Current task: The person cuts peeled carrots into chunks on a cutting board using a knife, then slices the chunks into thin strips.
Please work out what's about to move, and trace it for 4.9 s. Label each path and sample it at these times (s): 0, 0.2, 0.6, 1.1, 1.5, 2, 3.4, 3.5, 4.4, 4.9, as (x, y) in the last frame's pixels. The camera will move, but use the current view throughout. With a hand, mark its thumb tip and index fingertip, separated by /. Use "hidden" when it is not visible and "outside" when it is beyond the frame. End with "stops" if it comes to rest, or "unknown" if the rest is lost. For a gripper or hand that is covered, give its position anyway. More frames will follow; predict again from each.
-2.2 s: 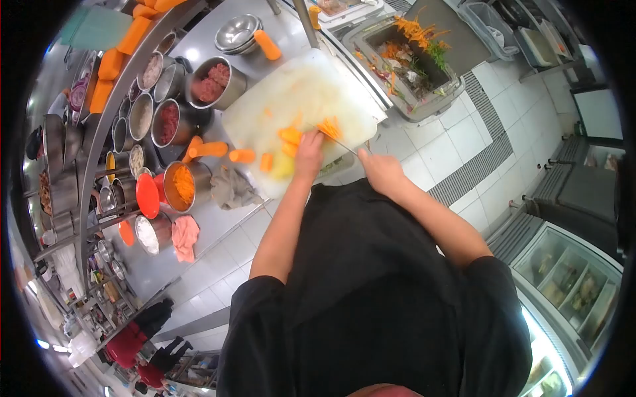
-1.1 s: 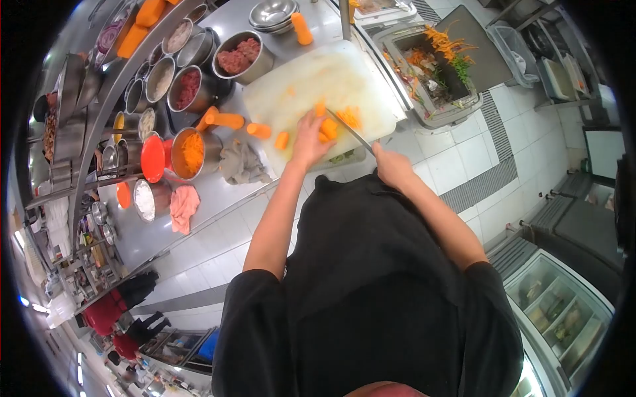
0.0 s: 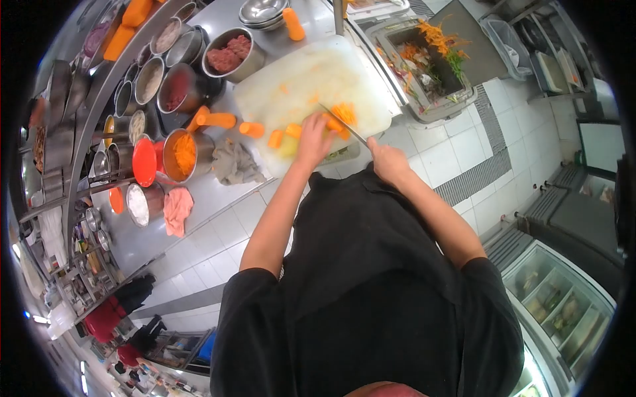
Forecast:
large chef's knife: (354, 134) (352, 132) (356, 134) (349, 131) (345, 129) (349, 137) (349, 138) (346, 136) (343, 136) (339, 136)
right hand: (380, 158)/(373, 147) (379, 157)/(372, 146) (381, 159)/(375, 149) (373, 157)/(369, 147) (371, 154)/(366, 143) (371, 158)/(367, 149) (372, 162)/(367, 151) (370, 160)/(366, 150) stops

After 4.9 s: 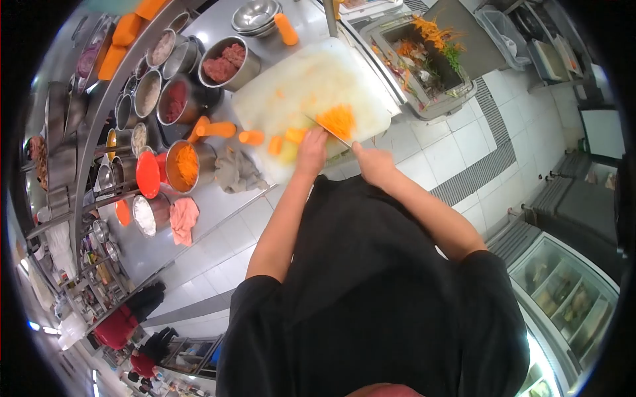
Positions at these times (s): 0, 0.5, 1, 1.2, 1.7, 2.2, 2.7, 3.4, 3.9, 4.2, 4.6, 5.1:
large chef's knife: (339, 139) (339, 141) (338, 138) (333, 141) (340, 146) (330, 143) (334, 145) (336, 147) (328, 145) (326, 146) (328, 142) (360, 134)
stack of carrot slices: (295, 135) (306, 138) (317, 136) (316, 140) (318, 141) (317, 143) (316, 141) (315, 138) (312, 137) (311, 138) hidden hidden
left hand: (322, 141)/(326, 135) (303, 147)/(299, 127) (320, 150)/(314, 135) (317, 148)/(312, 136) (310, 150)/(316, 141) (309, 149)/(314, 141) (309, 149)/(315, 141) (308, 149)/(313, 141) (307, 149)/(311, 141) (306, 149)/(310, 142) (305, 146)/(304, 139) (332, 119)/(332, 115)
right hand: (367, 165)/(362, 154) (366, 164)/(359, 152) (368, 159)/(359, 149) (363, 160)/(355, 150) (367, 164)/(362, 156) (362, 163)/(355, 153) (360, 160)/(356, 153) (364, 165)/(356, 154) (360, 160)/(352, 150) (359, 165)/(350, 155) (355, 159)/(349, 148) (386, 158)/(381, 146)

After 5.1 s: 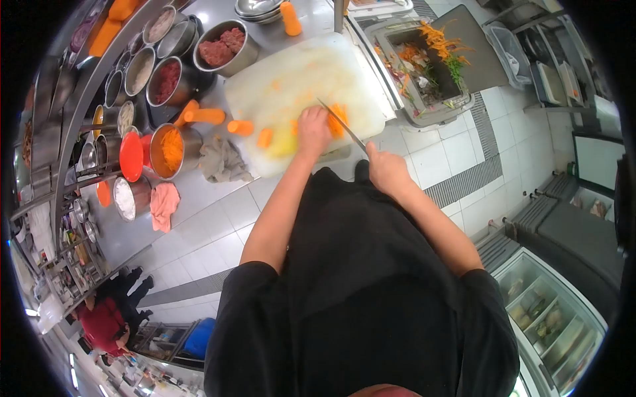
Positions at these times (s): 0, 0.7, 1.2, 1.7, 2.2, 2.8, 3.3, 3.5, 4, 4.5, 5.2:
large chef's knife: (353, 135) (379, 130) (344, 132) (224, 144) (316, 100) (363, 143) (369, 131) (352, 133) (225, 160) (337, 103) (349, 123)
pile of thin carrot strips: (336, 120) (332, 117) (339, 109) (189, 137) (171, 148) stops
short peeled carrot chunk: (265, 138) (265, 138) (265, 138) (265, 138) (265, 138) (265, 138) (265, 138) (265, 138) (265, 138) (265, 138) (306, 130)
left hand: (326, 117)/(327, 113) (330, 120)/(309, 105) (340, 110)/(331, 99) (186, 123)/(179, 118) (157, 147)/(155, 130) (289, 96)/(282, 76) (320, 126)/(306, 111) (325, 117)/(311, 100) (175, 150)/(151, 142) (161, 155)/(152, 144) (313, 134)/(300, 127)
right hand: (376, 163)/(372, 150) (381, 148)/(380, 148) (348, 152)/(350, 153) (239, 158)/(247, 151) (323, 122)/(329, 120) (373, 159)/(373, 159) (378, 148)/(378, 149) (361, 155)/(362, 155) (240, 168)/(245, 158) (350, 128)/(354, 118) (374, 143)/(373, 136)

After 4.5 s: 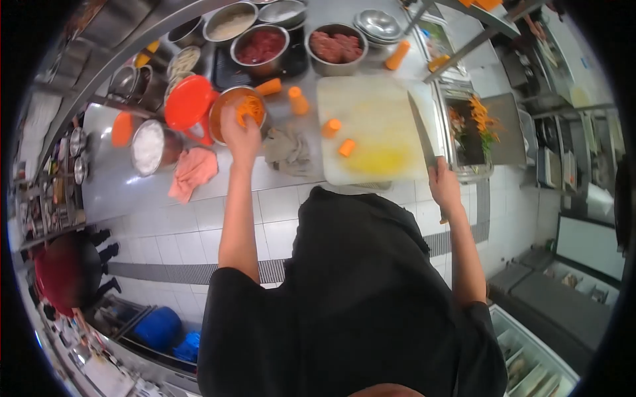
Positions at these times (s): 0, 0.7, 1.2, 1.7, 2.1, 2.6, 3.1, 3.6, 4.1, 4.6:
large chef's knife: (426, 144) (420, 162) (409, 169) (421, 175) (395, 158) (411, 164) (407, 161) (403, 159) (412, 165) (419, 169)
short peeled carrot chunk: (347, 148) (382, 155) (384, 157) (385, 160) (386, 158) (397, 156) (395, 155) (395, 155) (393, 158) (398, 155)
left hand: (248, 114)/(246, 97) (391, 161)/(384, 151) (394, 165)/(390, 155) (390, 165)/(390, 153) (392, 164)/(392, 152) (402, 162)/(398, 150) (399, 161)/(397, 150) (399, 160)/(398, 149) (394, 163)/(395, 155) (395, 165)/(403, 158)
right hand: (430, 167)/(434, 161) (434, 185)/(434, 179) (429, 190)/(425, 182) (445, 196)/(442, 188) (416, 180)/(413, 170) (431, 186)/(428, 179) (427, 185)/(424, 178) (424, 180)/(420, 173) (431, 187)/(428, 179) (439, 191)/(434, 182)

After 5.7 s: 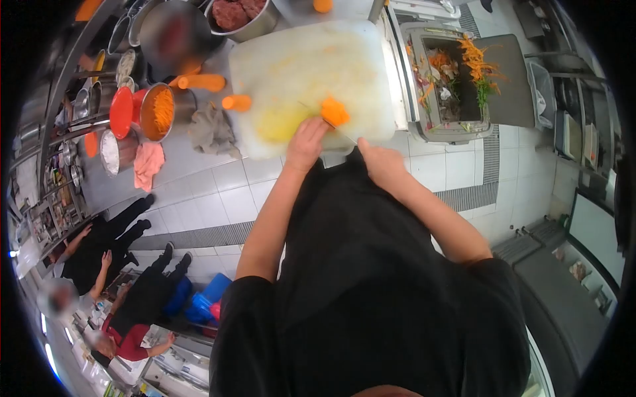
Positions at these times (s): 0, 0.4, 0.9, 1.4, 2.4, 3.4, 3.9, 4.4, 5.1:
large chef's knife: (343, 135) (346, 137) (344, 136) (337, 132) (366, 107) (363, 108) (332, 104) (342, 108) (329, 99)
left hand: (318, 134)/(327, 125) (317, 132)/(325, 123) (317, 133)/(324, 125) (317, 133)/(324, 123) (349, 127)/(333, 104) (346, 125)/(337, 102) (335, 126)/(324, 107) (328, 128)/(330, 110) (323, 128)/(334, 115)
right hand: (371, 160)/(368, 150) (376, 163)/(370, 151) (378, 164)/(372, 153) (368, 158)/(363, 147) (386, 137)/(387, 127) (383, 139)/(380, 123) (365, 137)/(360, 123) (363, 138)/(365, 124) (362, 125)/(360, 117)

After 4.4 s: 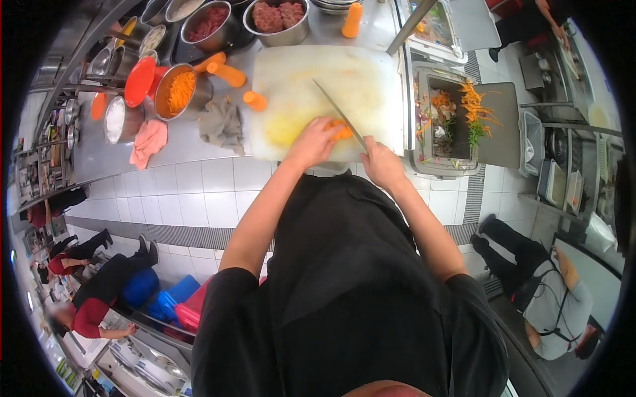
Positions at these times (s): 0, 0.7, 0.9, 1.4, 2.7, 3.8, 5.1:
large chef's knife: (350, 125) (340, 116) (339, 116) (334, 111) (332, 115) (326, 115) (321, 117)
short peeled carrot chunk: (340, 131) (343, 131) (343, 130) (343, 130) (335, 132) (328, 136) (326, 139)
left hand: (334, 141)/(339, 125) (329, 141)/(341, 131) (328, 140)/(342, 130) (330, 140)/(341, 132) (328, 139)/(334, 131) (318, 145)/(324, 136) (317, 144)/(323, 137)
right hand: (364, 155)/(367, 144) (364, 145)/(364, 137) (364, 144)/(363, 136) (358, 139)/(358, 134) (353, 142)/(353, 137) (341, 142)/(345, 137) (340, 145)/(340, 142)

